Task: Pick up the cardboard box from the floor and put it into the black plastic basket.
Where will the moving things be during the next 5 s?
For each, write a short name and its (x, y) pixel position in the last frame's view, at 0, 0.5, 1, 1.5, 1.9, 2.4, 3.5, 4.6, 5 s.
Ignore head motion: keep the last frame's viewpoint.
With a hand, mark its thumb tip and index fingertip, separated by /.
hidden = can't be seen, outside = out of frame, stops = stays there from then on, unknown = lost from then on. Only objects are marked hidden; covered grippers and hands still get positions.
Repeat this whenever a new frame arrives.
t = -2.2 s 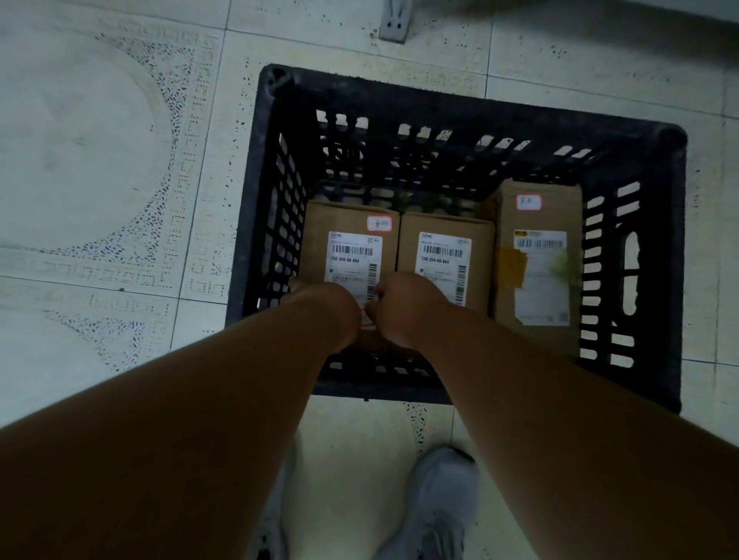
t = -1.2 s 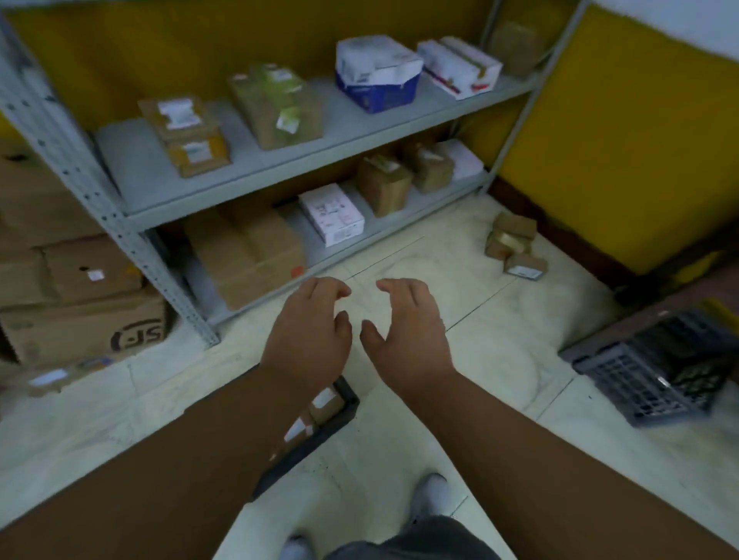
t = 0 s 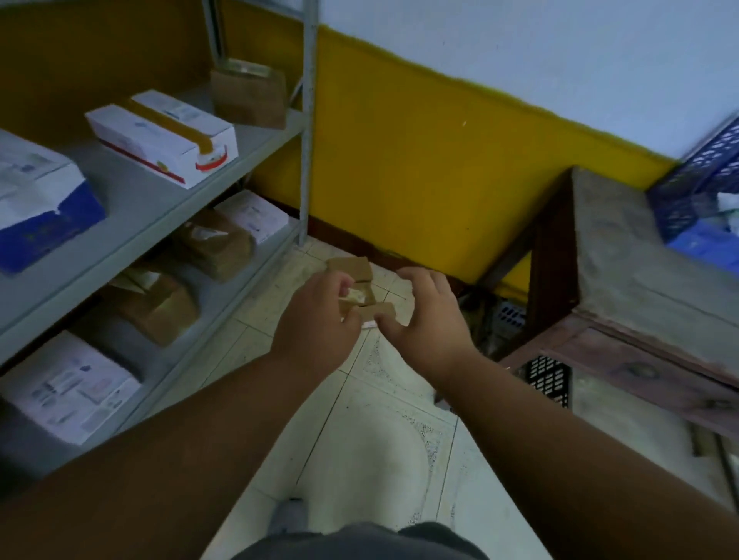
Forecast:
crumpled cardboard box with taped yellowish label: (358, 296) (358, 296) (358, 296) (358, 296) (353, 294) (346, 282) (354, 88) (371, 117) hidden
left hand: (354, 309)/(351, 286) (387, 220)/(383, 206) (377, 182)/(372, 172) (358, 212)/(353, 205) (346, 279)/(336, 274) (347, 276)/(325, 269) (337, 84)/(341, 99) (386, 148)/(335, 150) unknown
right hand: (378, 312)/(397, 267) (408, 217)/(420, 192) (391, 183)/(400, 169) (368, 218)/(375, 209) (361, 279)/(367, 274) (361, 267)/(371, 269) (384, 49)/(393, 47) (391, 141)/(361, 83) outside

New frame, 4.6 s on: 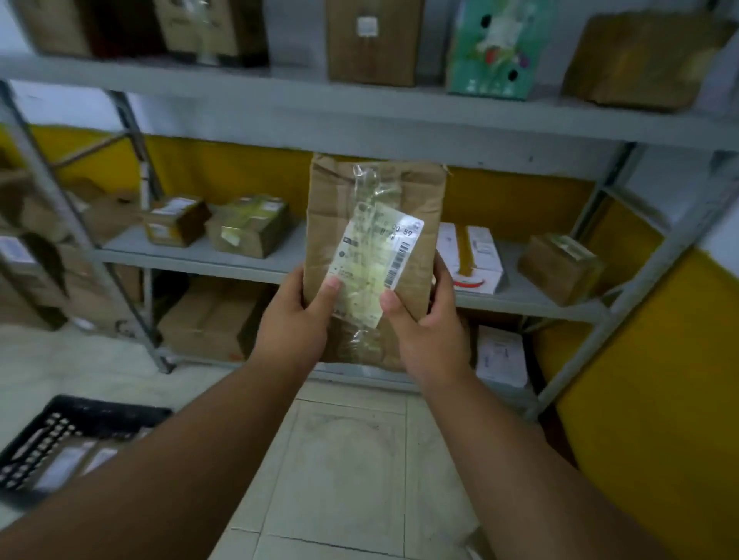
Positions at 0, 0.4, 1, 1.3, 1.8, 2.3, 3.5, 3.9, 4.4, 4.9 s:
crumpled cardboard box with taped yellowish label: (373, 262) outside outside outside outside outside (62, 454) outside stops
left hand: (332, 275)/(328, 261) outside outside outside outside outside (73, 458)/(78, 457) (41, 405)/(52, 399) outside outside
right hand: (380, 291)/(425, 249) outside outside outside outside outside (109, 457)/(111, 459) (46, 408)/(61, 400) outside outside

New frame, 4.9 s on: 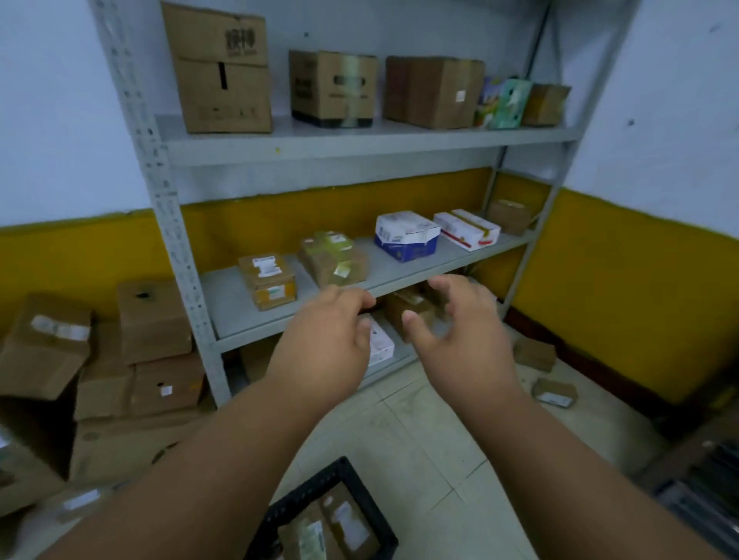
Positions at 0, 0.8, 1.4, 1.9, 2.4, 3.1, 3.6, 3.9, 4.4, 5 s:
flat cardboard box with blue-and-white label: (535, 353) (535, 353) (535, 353) (535, 353) (535, 353) (535, 353) (535, 353) (534, 352) (552, 303) (603, 216)
left hand: (367, 311)/(376, 293) (673, 279)/(677, 265) (649, 249)/(653, 245) (644, 245)/(650, 242) (618, 240)/(623, 238) (567, 272)/(570, 265) (536, 330)/(534, 325) (530, 349)/(517, 343) (554, 303)/(545, 294) (583, 209)/(584, 218)
right hand: (406, 310)/(426, 275) (736, 280)/outside (683, 256)/(705, 246) (677, 248)/(698, 243) (652, 241)/(661, 240) (585, 274)/(591, 273) (555, 332)/(561, 333) (548, 351)/(557, 353) (570, 293)/(572, 290) (619, 189)/(631, 180)

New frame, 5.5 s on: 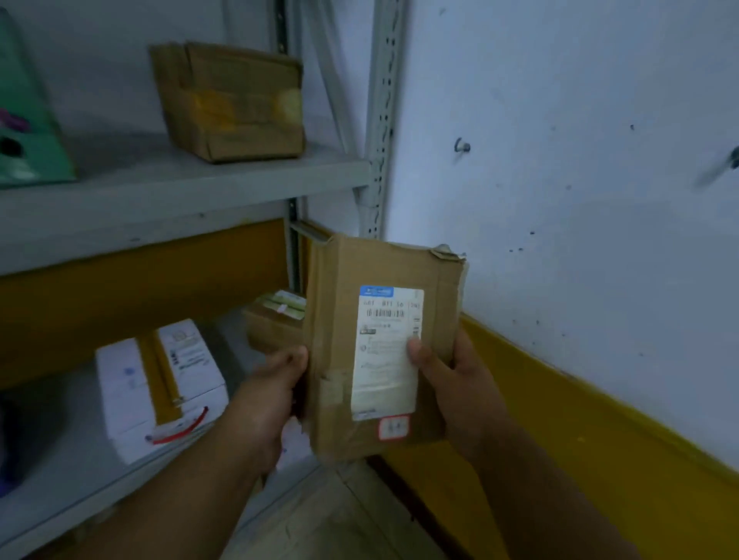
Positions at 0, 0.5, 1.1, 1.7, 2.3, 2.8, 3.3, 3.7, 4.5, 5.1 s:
flat cardboard box with blue-and-white label: (383, 346) outside hidden hidden hidden hidden hidden hidden hidden hidden
right hand: (409, 345)/(414, 320) outside unknown

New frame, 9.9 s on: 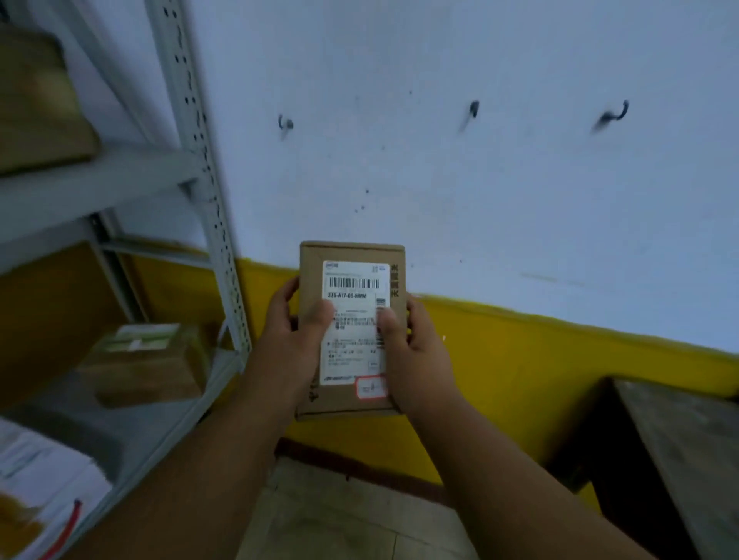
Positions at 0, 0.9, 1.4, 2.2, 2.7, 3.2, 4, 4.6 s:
small cardboard box with white label and red-edged sticker: (351, 329) (189, 479) hidden hidden hidden hidden hidden hidden
left hand: (325, 300)/(305, 276) outside unknown
right hand: (382, 309)/(378, 294) (256, 407)/(226, 352) unknown

